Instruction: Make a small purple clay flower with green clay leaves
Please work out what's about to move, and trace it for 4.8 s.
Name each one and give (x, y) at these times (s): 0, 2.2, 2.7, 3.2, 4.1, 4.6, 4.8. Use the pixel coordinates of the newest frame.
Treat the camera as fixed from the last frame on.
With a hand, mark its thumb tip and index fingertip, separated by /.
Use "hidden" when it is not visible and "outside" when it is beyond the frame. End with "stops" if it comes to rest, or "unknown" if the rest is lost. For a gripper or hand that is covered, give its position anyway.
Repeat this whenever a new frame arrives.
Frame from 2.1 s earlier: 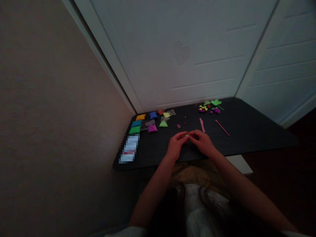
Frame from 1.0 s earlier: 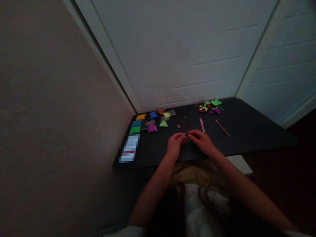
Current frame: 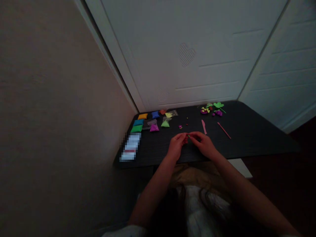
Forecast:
small light green clay piece: (189, 136) (193, 144) (194, 144) (191, 141) (188, 140) stops
pink plastic clay knife: (204, 126) (201, 127) (199, 129) (200, 130) (196, 131) (195, 134) (193, 137)
left hand: (186, 135)/(188, 136) (190, 144)/(192, 143) (193, 146)/(193, 143) (190, 143)/(190, 143) (188, 142)/(188, 141) (185, 140)/(186, 137) (180, 139)/(184, 134)
right hand: (192, 140)/(188, 136) (204, 134)/(205, 129) (204, 134)/(205, 130) (203, 134)/(204, 130) (200, 137)/(201, 134) (200, 141)/(196, 135) (200, 143)/(194, 137)

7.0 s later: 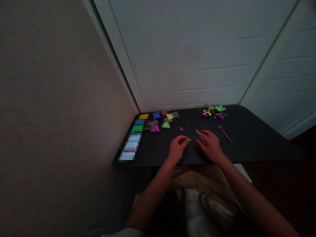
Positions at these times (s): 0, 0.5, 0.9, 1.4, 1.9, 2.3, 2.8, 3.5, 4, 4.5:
right hand: (198, 141)/(197, 134) (193, 143)/(192, 140) (193, 143)/(191, 140) (194, 143)/(191, 142) (195, 141)/(192, 137) (190, 142)/(189, 139) (191, 142)/(190, 141) (191, 142)/(190, 141) (191, 143)/(187, 138) (194, 141)/(190, 139)

